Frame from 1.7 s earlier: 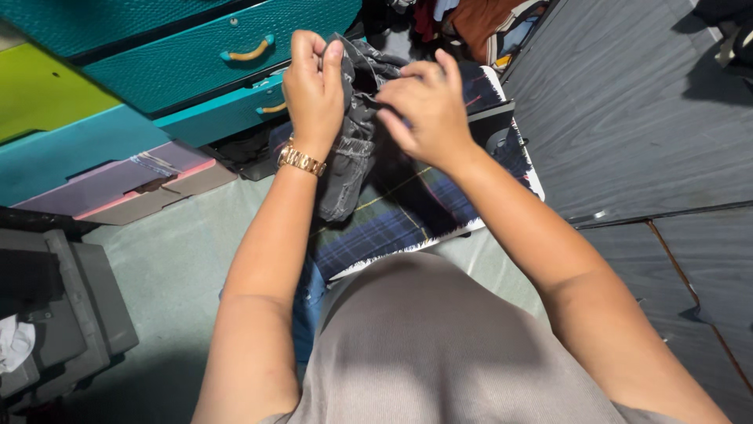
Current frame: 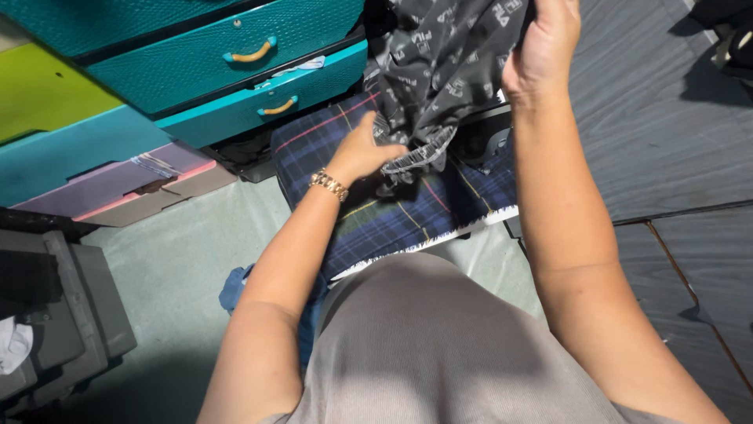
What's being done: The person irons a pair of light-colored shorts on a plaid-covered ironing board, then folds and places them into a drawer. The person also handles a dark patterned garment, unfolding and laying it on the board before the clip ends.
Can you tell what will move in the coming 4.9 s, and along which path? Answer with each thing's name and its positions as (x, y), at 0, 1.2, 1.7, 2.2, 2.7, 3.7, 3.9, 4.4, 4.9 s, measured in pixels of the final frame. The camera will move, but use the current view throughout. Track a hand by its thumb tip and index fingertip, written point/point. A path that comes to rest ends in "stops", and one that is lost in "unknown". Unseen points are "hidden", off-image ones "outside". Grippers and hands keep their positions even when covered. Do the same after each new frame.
dark gray patterned shorts: (441, 77) (393, 117) (381, 119) (403, 114) (357, 67) (398, 107) (402, 102) (382, 120) (369, 87)
left hand: (396, 142)/(372, 112) (345, 62)/(370, 58) (347, 45)/(350, 38) (382, 92)/(370, 75) (306, 50)/(303, 54) (384, 86)/(366, 76) (371, 105)/(368, 64) (348, 59)/(356, 72) (331, 41)/(335, 52)
right hand: outside (427, 71)/(432, 59) (437, 56)/(434, 47) (433, 57)/(431, 56) (438, 52)/(439, 44) (412, 69)/(411, 56) (415, 63)/(404, 55) (413, 92)/(416, 66) (380, 113)/(399, 104)

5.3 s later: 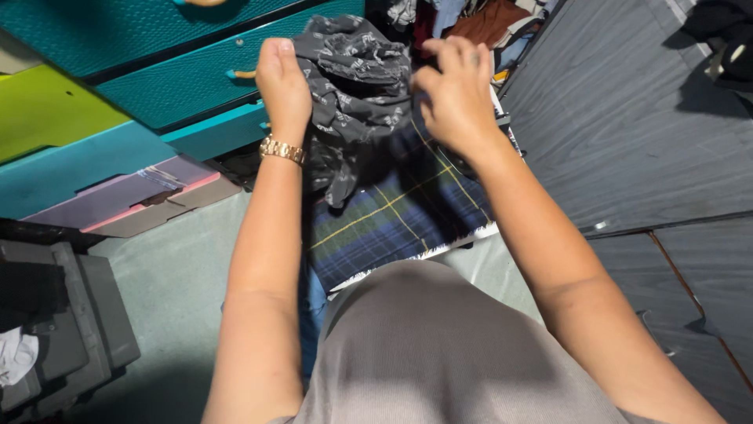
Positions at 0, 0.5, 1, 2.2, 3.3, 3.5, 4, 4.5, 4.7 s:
dark gray patterned shorts: (351, 94) (361, 130) (362, 125) (337, 112) (410, 113) (417, 155) (374, 121) (365, 133) (384, 124)
left hand: (288, 41)/(293, 53) (322, 56)/(334, 51) (310, 58)/(320, 55) (257, 44)/(298, 15) (297, 104)/(291, 96) (357, 65)/(374, 35) (324, 52)/(309, 62) (321, 86)/(304, 75) (313, 70)/(284, 64)
right hand: (416, 102)/(419, 90) (373, 120)/(377, 92) (371, 111)/(378, 96) (395, 63)/(396, 70) (432, 18)/(431, 7) (423, 54)/(419, 25) (453, 76)/(461, 59) (438, 89)/(449, 71) (451, 45)/(472, 44)

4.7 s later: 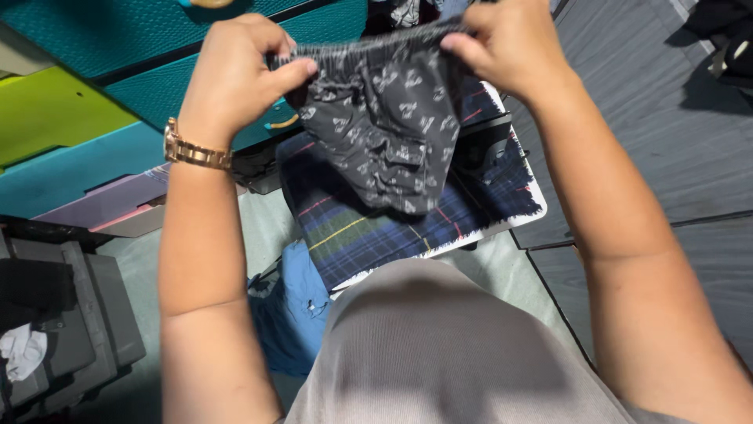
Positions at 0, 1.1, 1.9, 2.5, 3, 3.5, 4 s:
dark gray patterned shorts: (382, 124) (347, 167) (355, 159) (352, 158) (354, 164) (380, 126) (416, 131)
black and gray clothes iron: (481, 144) (481, 144) (481, 120) (477, 122) (484, 123) (500, 71) (526, 85)
left hand: (310, 70)/(282, 64) (312, 216)/(304, 203) (379, 201)/(375, 171) (382, 191)/(375, 166) (410, 180)/(418, 161) (425, 122)/(425, 113) (430, 181)/(424, 156)
right hand: (450, 44)/(471, 44) (424, 25)/(424, 22) (470, 139)/(485, 135) (470, 145)/(494, 137) (471, 144)/(499, 135) (488, 100)/(511, 91) (509, 108)/(532, 101)

